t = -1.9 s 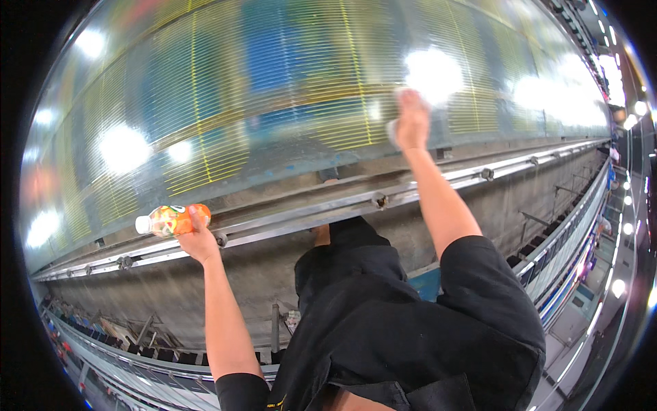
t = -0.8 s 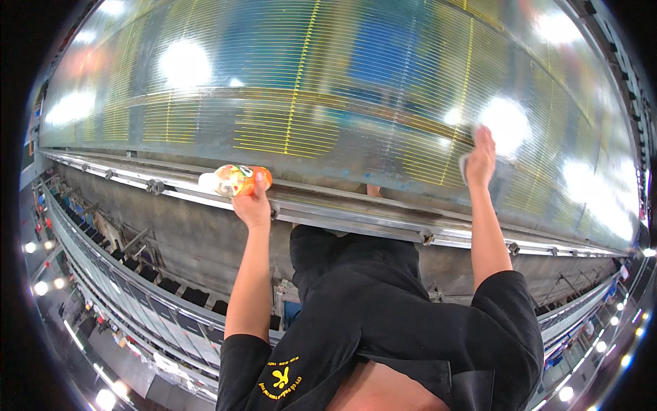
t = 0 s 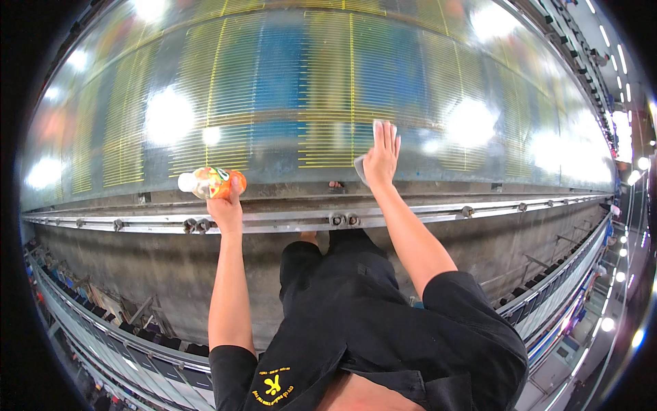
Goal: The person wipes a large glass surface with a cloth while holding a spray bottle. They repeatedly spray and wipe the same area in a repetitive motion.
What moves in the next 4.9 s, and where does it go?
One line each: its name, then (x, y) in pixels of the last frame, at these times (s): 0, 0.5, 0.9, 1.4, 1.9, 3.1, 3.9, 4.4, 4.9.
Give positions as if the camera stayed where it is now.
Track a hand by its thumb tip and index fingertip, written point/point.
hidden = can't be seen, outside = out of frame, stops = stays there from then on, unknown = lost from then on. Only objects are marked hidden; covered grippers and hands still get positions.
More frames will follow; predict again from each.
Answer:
orange plastic bottle with white cap: (212, 183) (224, 203) (233, 203) (232, 205) (228, 208) (223, 208) (217, 206) stops
folded grey-white cloth: (370, 156) (345, 58) (416, 98) (402, 76) (383, 69) (318, 124) (415, 83) (418, 110) (320, 130)
left hand: (234, 181)/(227, 181) (246, 188)/(219, 188) (252, 185)/(226, 184) (248, 190)/(225, 190) (248, 191)/(225, 192) (243, 189)/(223, 188) (234, 190)/(222, 187) (231, 196)/(222, 196) (233, 195)/(220, 194)
right hand: (368, 146)/(370, 123) (347, 57)/(355, 38) (409, 87)/(424, 70) (387, 70)/(391, 52) (375, 60)/(373, 43) (323, 118)/(313, 101) (418, 82)/(416, 66) (420, 113)/(422, 91) (339, 141)/(321, 124)

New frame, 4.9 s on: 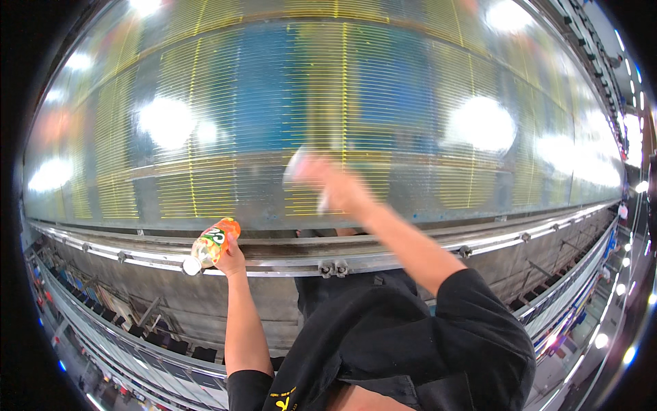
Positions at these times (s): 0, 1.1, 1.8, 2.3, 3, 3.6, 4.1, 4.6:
orange plastic bottle with white cap: (212, 245) (151, 269) (165, 228) (133, 223) (102, 243) (108, 243) (114, 251) (110, 247)
folded grey-white cloth: (307, 177) (422, 180) (292, 182) (204, 150) (210, 188) (227, 148) (186, 143) (234, 85)
left hand: (226, 232)/(214, 228) (160, 269)/(153, 258) (163, 235)/(161, 225) (137, 236)/(132, 220) (109, 238)/(106, 232) (115, 234)/(114, 234) (122, 241)/(123, 240) (115, 238)/(115, 238)
right hand: (328, 187)/(308, 172) (416, 176)/(422, 158) (299, 173)/(310, 155) (208, 165)/(210, 142) (216, 183)/(210, 161) (232, 148)/(224, 124) (189, 143)/(181, 122) (230, 89)/(228, 68)

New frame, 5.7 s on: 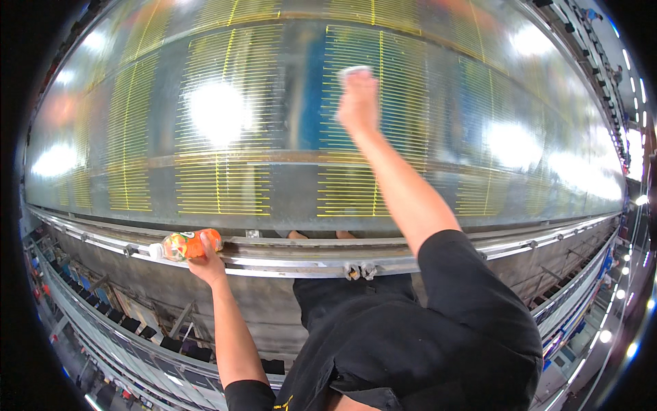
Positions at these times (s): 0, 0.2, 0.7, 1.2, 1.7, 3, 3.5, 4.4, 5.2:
orange plastic bottle with white cap: (187, 246) (187, 254) (189, 253) (187, 256) (185, 254) (181, 245) (183, 247) (183, 254) (168, 257)
folded grey-white cloth: (352, 86) (373, 98) (382, 104) (355, 162) (395, 177) (383, 132) (452, 112) (268, 239) (310, 181)
left hand: (201, 235)/(199, 239) (200, 240)/(198, 244) (204, 241)/(201, 244) (202, 241)/(200, 242) (201, 240)/(198, 245) (198, 232)/(192, 239) (199, 235)/(195, 239) (198, 239)/(193, 244) (176, 253)/(175, 246)
right hand: (354, 96)/(357, 77) (373, 106)/(369, 87) (381, 106)/(374, 90) (367, 166)/(358, 150) (395, 185)/(389, 166) (387, 146)/(387, 129) (449, 114)/(451, 101) (283, 214)/(266, 204) (328, 193)/(322, 173)

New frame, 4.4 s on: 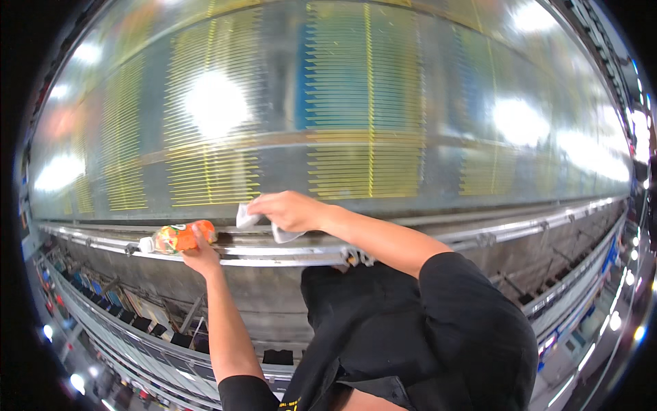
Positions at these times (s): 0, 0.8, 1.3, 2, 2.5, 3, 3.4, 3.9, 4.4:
orange plastic bottle with white cap: (179, 238) (164, 243) (130, 263) (137, 269) (130, 250) (155, 229) (160, 207) (107, 240) (119, 236)
folded grey-white cloth: (262, 219) (303, 155) (245, 153) (368, 61) (166, 188) (247, 195) (271, 189) (221, 87) (246, 132)
left hand: (193, 223)/(189, 228) (172, 238)/(171, 231) (141, 260)/(136, 251) (151, 265)/(138, 257) (143, 255)/(130, 243) (152, 246)/(157, 227) (159, 226)/(160, 205) (111, 237)/(108, 230) (124, 226)/(121, 225)
right hand: (277, 192)/(259, 182) (323, 168)/(316, 147) (241, 161)/(241, 147) (369, 55)/(377, 51) (175, 186)/(175, 179) (247, 195)/(260, 179) (269, 190)/(285, 180) (225, 94)/(227, 78) (247, 130)/(248, 112)

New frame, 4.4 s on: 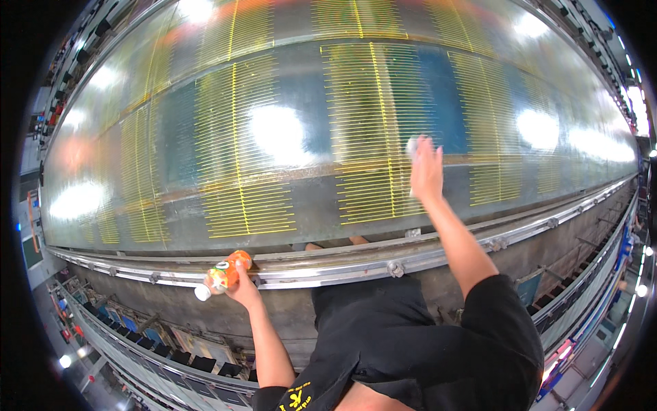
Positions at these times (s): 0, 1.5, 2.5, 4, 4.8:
folded grey-white cloth: (415, 159) (390, 89) (417, 137) (435, 155) (338, 212)
right hand: (415, 158)/(417, 142) (385, 88)/(383, 74) (417, 132)/(416, 115) (434, 150)/(438, 135) (352, 213)/(334, 196)

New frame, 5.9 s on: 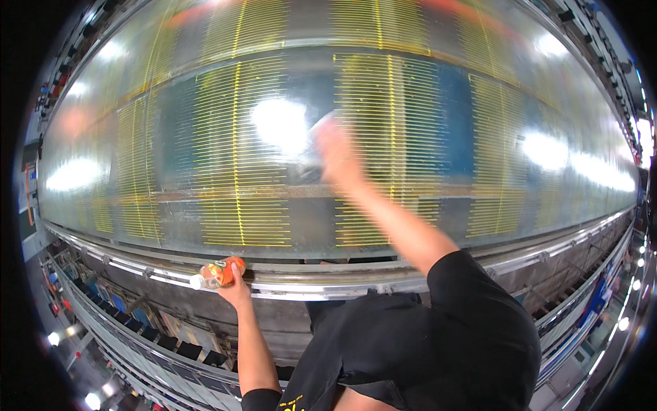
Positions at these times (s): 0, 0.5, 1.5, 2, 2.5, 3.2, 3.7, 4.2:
orange plastic bottle with white cap: (219, 273) (213, 268) (228, 240) (187, 261) (142, 238) (134, 266) stops
folded grey-white cloth: (323, 142) (470, 193) (317, 259) (287, 219) (241, 235) (231, 208) (221, 206) (205, 161)
left hand: (232, 263)/(227, 262) (227, 258)/(221, 257) (226, 243)/(237, 237) (182, 264)/(190, 256) (142, 246)/(145, 237) (140, 256)/(142, 258) stops
right hand: (332, 153)/(329, 136) (470, 183)/(473, 171) (328, 258)/(335, 244) (295, 216)/(301, 201) (241, 232)/(251, 220) (243, 217)/(224, 198) (225, 212)/(211, 195) (207, 164)/(196, 143)

